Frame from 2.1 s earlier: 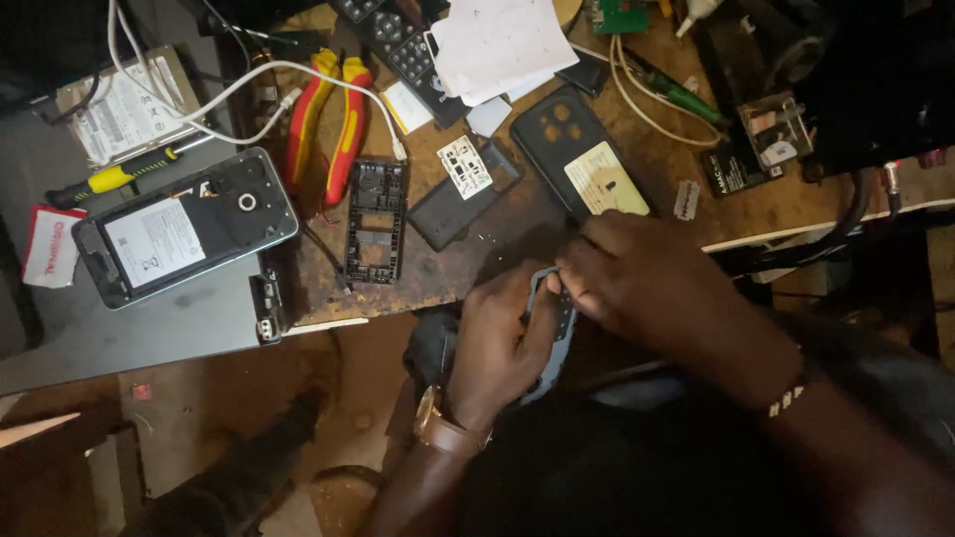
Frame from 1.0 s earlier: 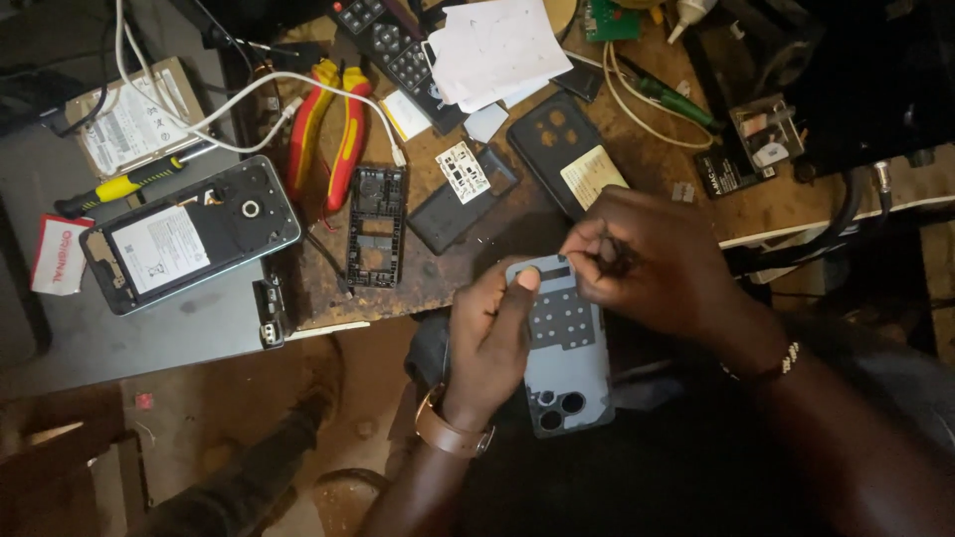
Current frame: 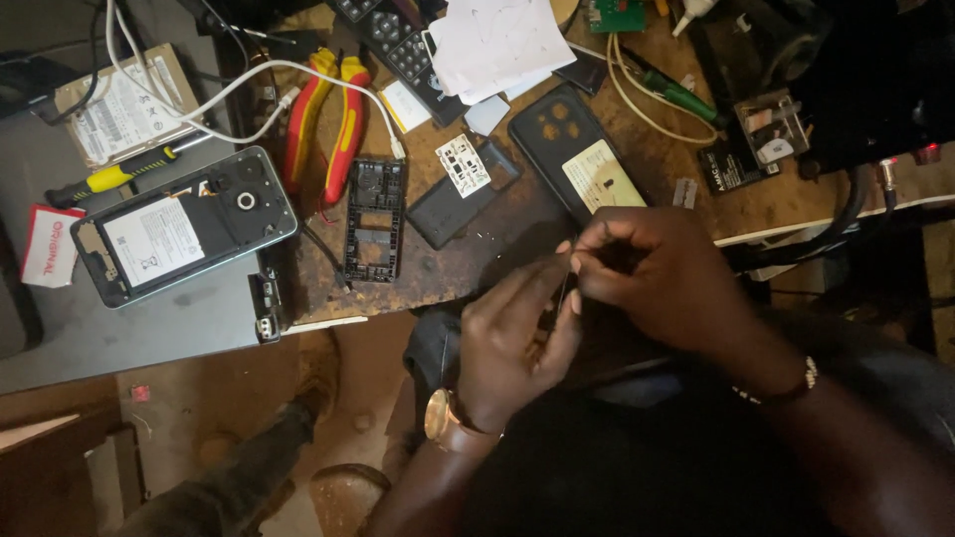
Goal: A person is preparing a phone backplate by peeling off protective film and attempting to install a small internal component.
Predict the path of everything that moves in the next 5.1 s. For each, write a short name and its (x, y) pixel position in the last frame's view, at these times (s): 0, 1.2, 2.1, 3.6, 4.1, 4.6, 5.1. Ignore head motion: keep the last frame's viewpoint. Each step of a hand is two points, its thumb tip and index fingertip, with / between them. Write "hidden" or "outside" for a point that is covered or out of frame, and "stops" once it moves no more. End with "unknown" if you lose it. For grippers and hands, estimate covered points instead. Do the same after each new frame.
gray phone backplate: (561, 306) (555, 319) (514, 305) (570, 302) (561, 309) (561, 316) (554, 315)
left hand: (574, 293)/(574, 255) (536, 278)/(551, 254) (476, 260)/(491, 234) (569, 288)/(576, 260) (557, 284)/(564, 248) (551, 275)/(554, 272) (556, 287)/(560, 293)
right hand: (574, 262)/(574, 268) (579, 259)/(577, 265) (662, 310)/(614, 309) (584, 263)/(592, 275) (588, 255)/(589, 267) (560, 261)/(566, 254) (585, 284)/(580, 276)

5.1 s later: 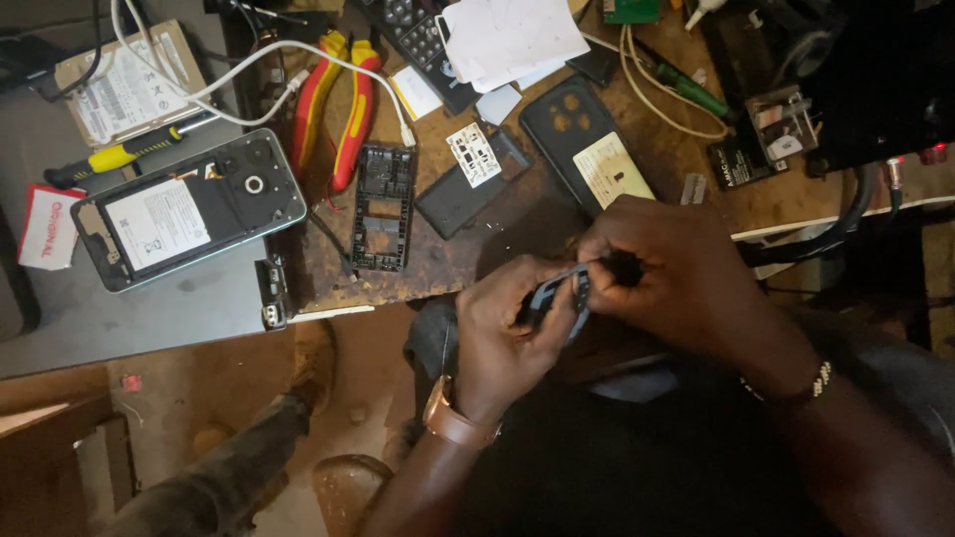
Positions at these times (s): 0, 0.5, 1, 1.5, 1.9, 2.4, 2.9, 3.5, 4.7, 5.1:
gray phone backplate: (567, 306) (565, 318) (561, 321) (566, 327) (560, 331) (562, 330) (560, 332) (558, 323) (555, 322) (548, 313)
left hand: (572, 278)/(576, 284) (567, 274)/(569, 284) (566, 271)/(564, 277) (578, 282)/(582, 282) (564, 281)/(566, 284) (576, 285)/(581, 285) (569, 280)/(568, 287) (569, 285)/(571, 284) (566, 279)/(566, 279) (532, 261)/(521, 271)
right hand: (597, 276)/(593, 267) (592, 270)/(584, 265) (586, 275)/(584, 260) (598, 282)/(601, 277) (604, 272)/(584, 262) (609, 282)/(603, 280) (615, 251)/(590, 241) (603, 276)/(602, 274) (593, 256)/(609, 269) (667, 209)/(677, 225)

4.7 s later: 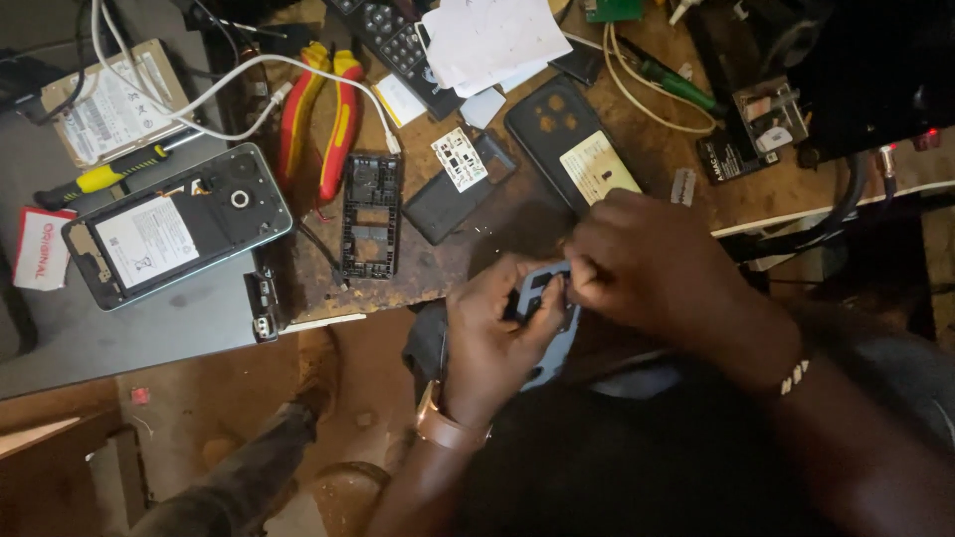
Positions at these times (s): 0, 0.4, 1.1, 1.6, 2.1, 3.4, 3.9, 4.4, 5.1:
gray phone backplate: (549, 324) (540, 315) (539, 291) (558, 305) (556, 299) (566, 292) (558, 288) (562, 294) (576, 291)
left hand: (557, 281)/(557, 280) (522, 263)/(512, 274) (509, 252)/(498, 263) (565, 289)/(580, 297) (563, 279)/(579, 263) (561, 277)/(579, 274) (554, 283)/(567, 281) (558, 279)/(573, 276) (559, 276)/(570, 264)
right hand: (586, 255)/(602, 268) (658, 206)/(668, 222) (579, 255)/(573, 256) (574, 284)/(562, 277) (571, 268)/(567, 268) (595, 250)/(580, 257) (581, 276)/(587, 273) (576, 268)/(583, 267) (590, 258)/(575, 240)

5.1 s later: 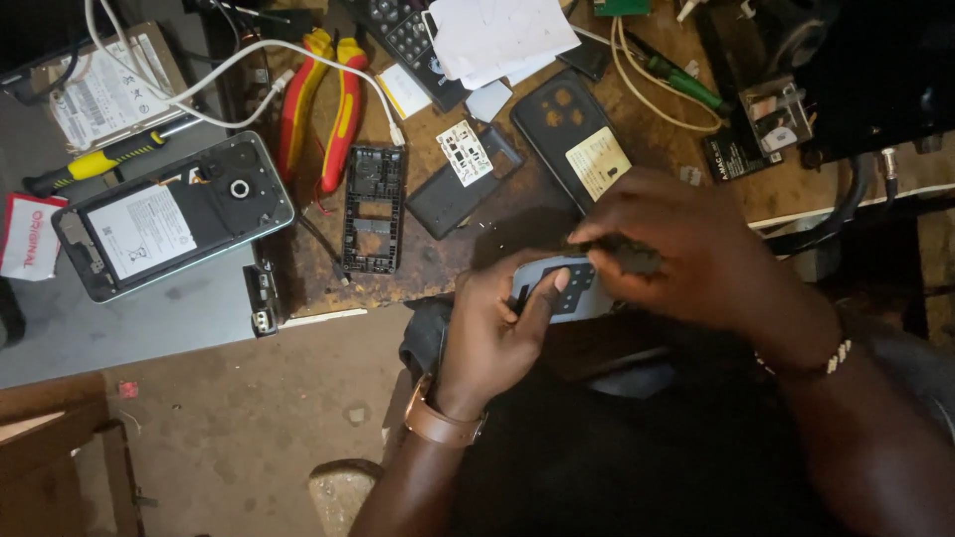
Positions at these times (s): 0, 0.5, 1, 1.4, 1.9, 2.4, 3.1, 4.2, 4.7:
gray phone backplate: (579, 289) (569, 286) (570, 290) (578, 288) (590, 292) (605, 215) (607, 245) (627, 238) (648, 227)
left hand: (563, 273)/(573, 262) (562, 276)/(566, 262) (568, 278)/(570, 276) (557, 270)/(561, 275) (541, 269)/(539, 285) (556, 267)/(546, 287) (549, 265)/(551, 259) (555, 268)/(555, 265) (525, 250)/(548, 252)
right hand: (593, 256)/(579, 238) (573, 254)/(593, 262) (591, 260)/(587, 258) (604, 252)/(603, 249) (660, 200)/(721, 253) (580, 243)/(582, 241) (589, 259)/(577, 237) (601, 252)/(599, 226) (617, 238)/(639, 243)

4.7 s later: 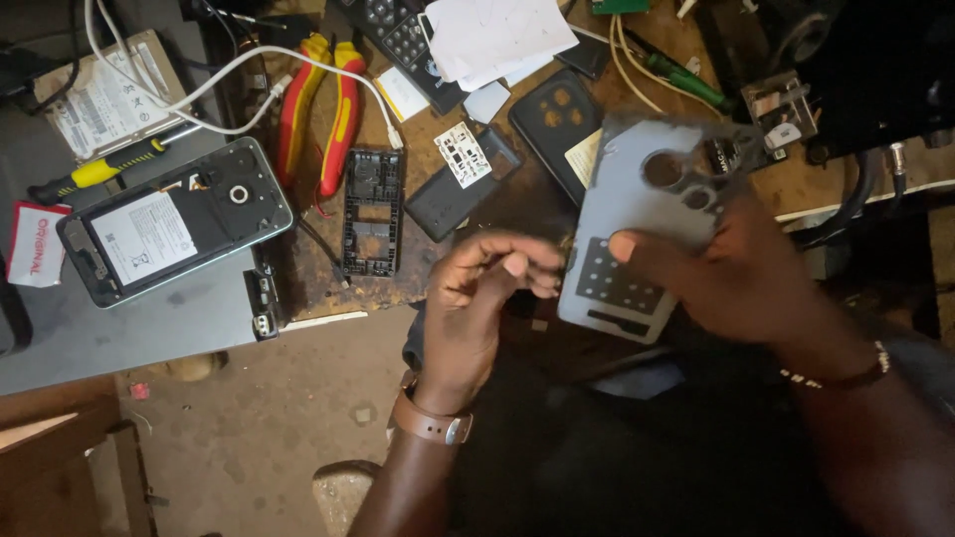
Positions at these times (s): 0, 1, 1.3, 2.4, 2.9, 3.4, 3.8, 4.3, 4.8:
gray phone backplate: (645, 228) (619, 247) (614, 258) (599, 262) (605, 253) (586, 270) (616, 244) (597, 263) (589, 264)
left hand: (521, 252)/(544, 254) (560, 277)/(563, 276) (555, 280)/(561, 287) (534, 276)/(543, 286) (543, 267)/(548, 276) (527, 275)/(533, 285) (551, 271)/(553, 260) (542, 270)/(546, 277) (530, 274)/(542, 273)
right hand: (613, 239)/(636, 244) (592, 260)/(589, 214) (590, 270)/(586, 227) (579, 273)/(569, 254) (586, 266)/(587, 251) (565, 286)/(568, 265) (591, 260)/(593, 203) (574, 279)/(587, 271) (569, 275)/(571, 255)

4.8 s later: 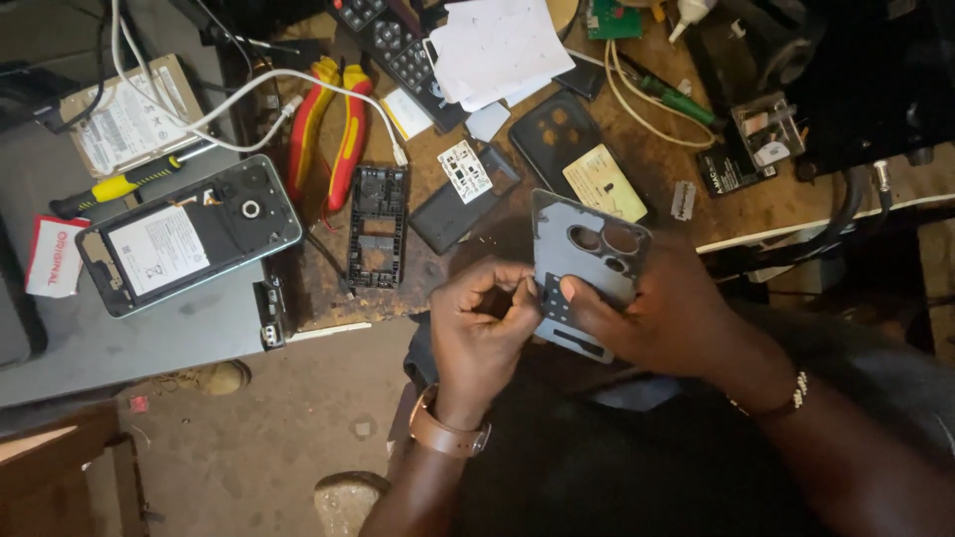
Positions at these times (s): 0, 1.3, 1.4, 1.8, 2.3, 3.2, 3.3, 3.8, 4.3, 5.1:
gray phone backplate: (586, 276) (614, 259) (618, 257) (607, 266) (595, 267) (594, 269) (599, 257) (593, 256) (633, 228) (619, 259)
left hand: (530, 286)/(541, 285) (547, 280)/(554, 277) (541, 275)/(557, 273) (551, 289)/(554, 280) (541, 285)/(551, 282) (537, 293)/(550, 290) (539, 279)/(540, 270) (528, 273)/(526, 267) (495, 253)/(499, 248) (563, 284)/(552, 267)
right hand: (568, 287)/(569, 268) (591, 271)/(609, 272) (591, 264)/(597, 261) (586, 276)/(583, 261) (574, 279)/(565, 242) (574, 280)/(581, 279) (581, 273)/(597, 278) (579, 267)/(578, 267) (618, 250)/(618, 247) (602, 254)/(595, 246)

